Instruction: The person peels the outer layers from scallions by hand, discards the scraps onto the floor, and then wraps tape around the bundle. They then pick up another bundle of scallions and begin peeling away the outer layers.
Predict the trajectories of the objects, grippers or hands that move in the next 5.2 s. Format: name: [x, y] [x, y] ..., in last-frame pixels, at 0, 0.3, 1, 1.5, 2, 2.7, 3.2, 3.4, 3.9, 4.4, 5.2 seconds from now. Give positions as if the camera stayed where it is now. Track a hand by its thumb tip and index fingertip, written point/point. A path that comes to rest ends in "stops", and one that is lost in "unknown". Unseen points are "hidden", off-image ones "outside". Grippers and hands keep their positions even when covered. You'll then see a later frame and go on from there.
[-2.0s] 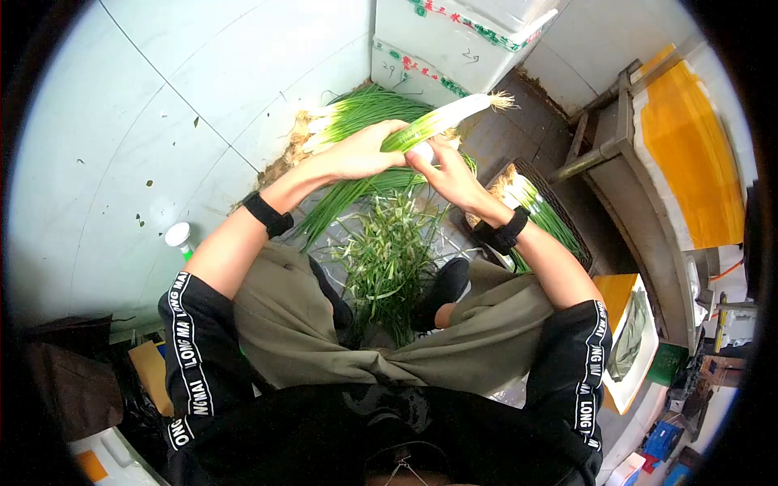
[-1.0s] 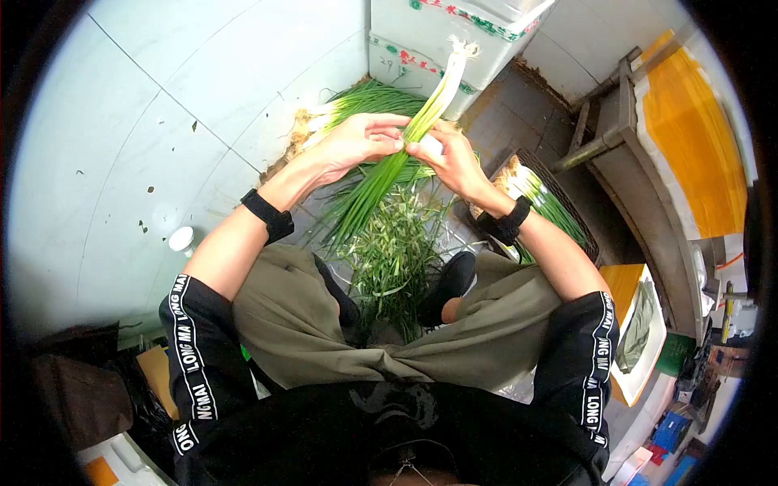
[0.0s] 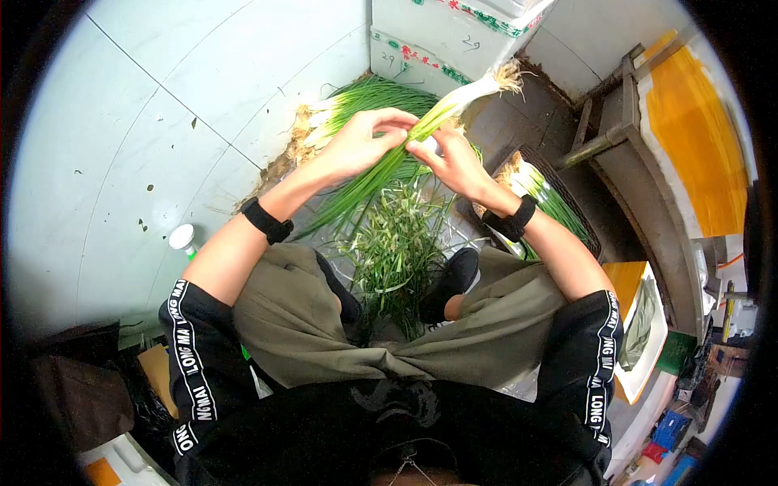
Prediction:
small trimmed scallion bundle: [406, 141] [402, 136] [384, 137] [391, 142] [403, 139] [382, 120] [395, 148] [396, 146] [419, 149] [419, 145] [390, 119]
white tape roll: [425, 146] [419, 146] [417, 144] [412, 149] [432, 138] [422, 137] [418, 127] [408, 110] [414, 114] [428, 118] [416, 141]
left hand: [411, 135]/[417, 115] [414, 135]/[412, 121] [402, 114]/[388, 104] [406, 121]/[395, 109] [401, 129]/[406, 101] [391, 120]/[392, 99] [417, 154]/[403, 133] [416, 130]/[398, 104] [410, 112]/[423, 130] [425, 153]/[418, 100] [409, 126]/[405, 102]
right hand: [409, 146]/[408, 129] [398, 155]/[402, 132] [396, 150]/[413, 141] [389, 155]/[408, 142] [408, 138]/[413, 139] [413, 149]/[418, 129] [430, 103]/[417, 116] [440, 111]/[433, 102] [445, 149]/[445, 103] [444, 136]/[434, 105] [414, 132]/[409, 123]

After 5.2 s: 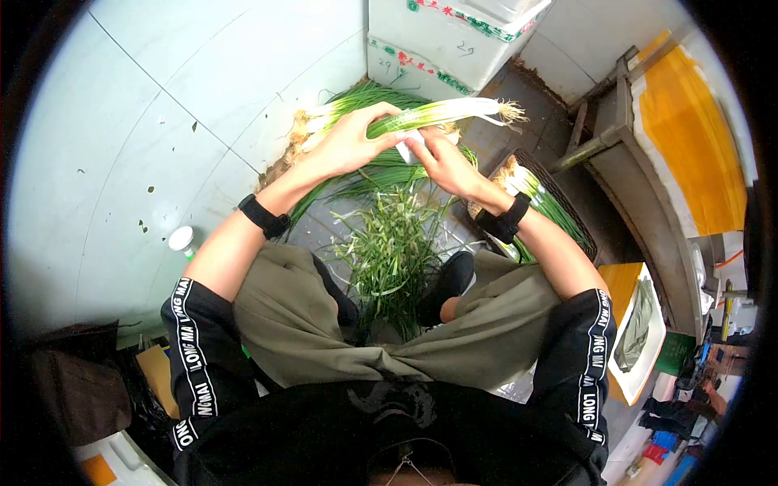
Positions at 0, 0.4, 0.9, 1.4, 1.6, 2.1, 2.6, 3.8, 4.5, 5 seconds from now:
small trimmed scallion bundle: [384, 126] [380, 121] [404, 154] [400, 113] [418, 159] [408, 156] [369, 122] [408, 176] [402, 140] [410, 151]
white tape roll: [410, 147] [418, 139] [422, 128] [394, 87] [420, 122] [426, 128] [412, 157] [418, 145] [426, 150] [429, 162]
left hand: [402, 133]/[398, 109] [394, 128]/[385, 105] [427, 160]/[421, 129] [394, 107]/[393, 109] [412, 135]/[412, 162] [407, 173]/[407, 136] [384, 134]/[381, 103] [411, 131]/[419, 150] [409, 133]/[414, 131] [410, 151]/[413, 129]
right hand: [407, 139]/[402, 130] [415, 135]/[411, 140] [440, 100]/[428, 121] [436, 150]/[436, 130] [440, 147]/[425, 116] [426, 144]/[422, 122] [397, 176]/[401, 151] [426, 167]/[421, 138] [416, 145]/[410, 139] [415, 174]/[413, 148]

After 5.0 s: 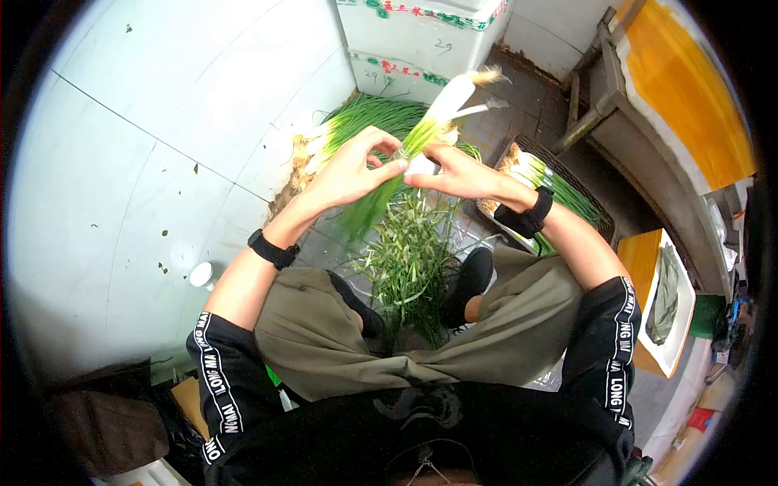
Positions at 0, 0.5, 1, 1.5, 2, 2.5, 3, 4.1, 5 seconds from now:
small trimmed scallion bundle: [400, 159] [399, 167] [396, 169] [390, 161] [388, 153] [338, 164] [373, 146] [409, 175] [410, 175]
white tape roll: [421, 166] [425, 166] [427, 166] [422, 168] [429, 180] [436, 193] [443, 207] [450, 133] [447, 135]
left hand: [400, 159]/[399, 136] [409, 162]/[403, 140] [414, 160]/[408, 145] [405, 157]/[394, 139] [396, 154]/[390, 142] [344, 134]/[340, 131] [387, 127]/[392, 120] [419, 168]/[431, 139] [428, 150]/[429, 151]
right hand: [409, 181]/[403, 155] [404, 179]/[418, 147] [410, 175]/[414, 168] [405, 165]/[408, 174] [413, 170]/[416, 175] [452, 210]/[457, 220] [432, 184]/[431, 198] [430, 120]/[438, 115] [429, 121]/[431, 104]

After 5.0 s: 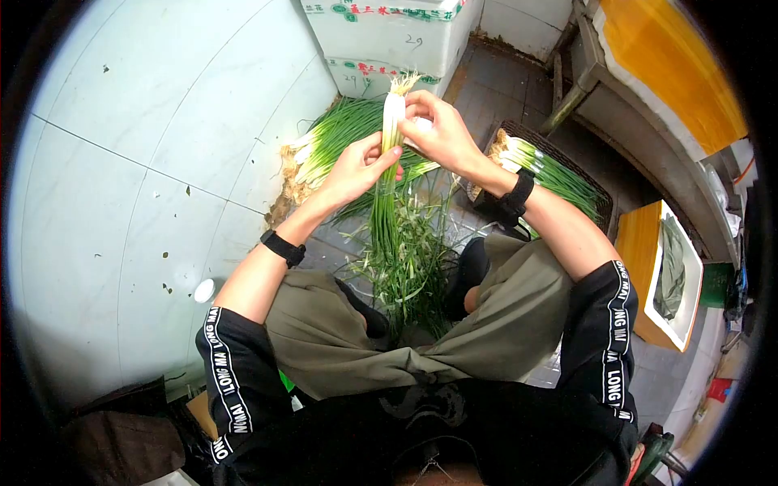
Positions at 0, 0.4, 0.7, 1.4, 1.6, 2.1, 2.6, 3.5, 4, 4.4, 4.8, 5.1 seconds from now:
small trimmed scallion bundle: [388, 174] [389, 177] [391, 180] [387, 181] [386, 182] [384, 178] [392, 154] [553, 183] [538, 177] [537, 166] stops
white tape roll: [419, 130] [429, 135] [431, 132] [435, 133] [435, 133] [429, 135] hidden hidden hidden hidden hidden hidden
left hand: [401, 147]/[404, 147] [402, 149]/[405, 150] [405, 153]/[409, 155] [404, 155]/[406, 154] [403, 155]/[406, 154] [398, 149]/[401, 146] [390, 113]/[385, 116] [353, 153]/[353, 148] [347, 149]/[347, 145] [317, 148]/[323, 139] [299, 168]/[305, 154] [306, 166]/[310, 152]
right hand: [398, 118]/[400, 102] [406, 115]/[404, 106] [408, 112]/[407, 106] [408, 114]/[405, 111] [408, 115]/[406, 112] [405, 110]/[402, 101] [389, 170]/[400, 150] [557, 191]/[562, 181] [513, 174]/[515, 165] [454, 178]/[454, 176] [450, 171]/[453, 157] [452, 170]/[453, 156]

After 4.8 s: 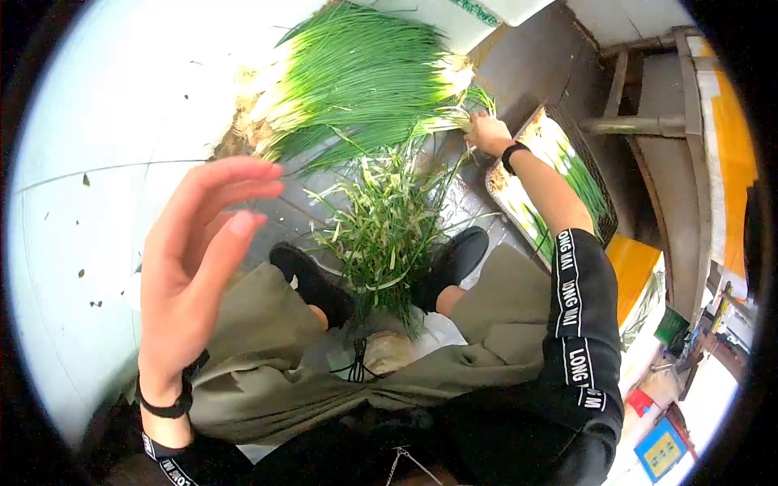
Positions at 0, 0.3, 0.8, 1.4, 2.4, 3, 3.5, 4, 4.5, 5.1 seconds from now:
white tape roll: hidden hidden hidden hidden hidden [496, 145] hidden hidden hidden [490, 171]
thick unpeeled scallion bunch: [399, 134] [397, 134] [399, 128] [396, 131] [417, 140] [368, 140] [359, 136] [374, 135] [363, 137] [337, 132]
left hand: [246, 213]/[261, 160] [262, 198]/[273, 144] [274, 205]/[291, 160] [282, 214]/[296, 177] [394, 207]/[394, 148] [364, 97]/[367, 67] [323, 96]/[341, 39] [356, 92]/[361, 44] [327, 83]/[331, 33] [296, 107]/[288, 50]
right hand: [467, 135]/[474, 117] [467, 131]/[473, 113] [472, 109]/[473, 103] [464, 127]/[472, 110] [472, 144]/[482, 120] [424, 92]/[419, 43] [405, 108]/[416, 55] [391, 95]/[418, 39] [422, 106]/[428, 56] [473, 105]/[457, 111]

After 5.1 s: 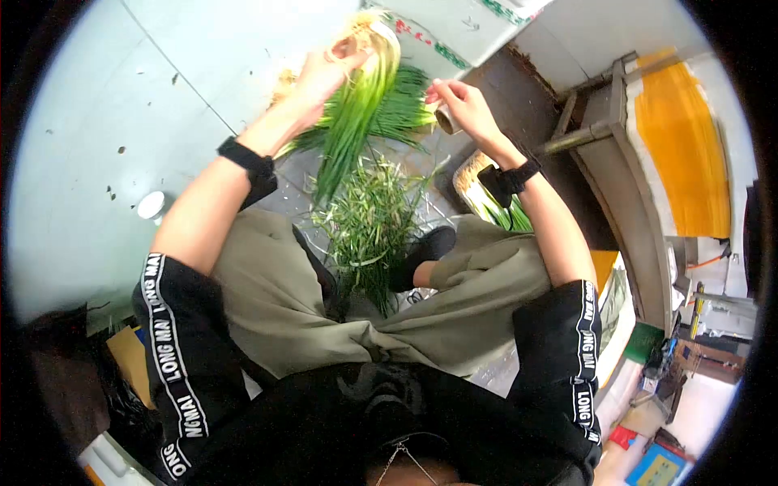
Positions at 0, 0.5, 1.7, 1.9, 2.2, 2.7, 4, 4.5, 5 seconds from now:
white tape roll: [446, 119] [477, 192] hidden hidden hidden hidden hidden hidden hidden
thick unpeeled scallion bunch: [360, 103] [360, 109] [386, 131] [382, 123] [379, 125] [358, 107] [373, 127] [352, 120] [365, 130]
left hand: [375, 49]/[364, 40] [367, 60]/[355, 47] [397, 73]/[382, 61] [398, 72]/[386, 61] [395, 71]/[383, 59] [378, 51]/[377, 52] [401, 97]/[402, 92] [372, 79]/[370, 77] [390, 96]/[382, 97]
right hand: [436, 80]/[429, 90] [473, 201]/[481, 203] [395, 106]/[408, 108] [396, 100]/[404, 99] [426, 61]/[429, 64] [409, 36]/[410, 39] [413, 58]/[416, 60] [434, 75]/[437, 74] [401, 91]/[402, 89]

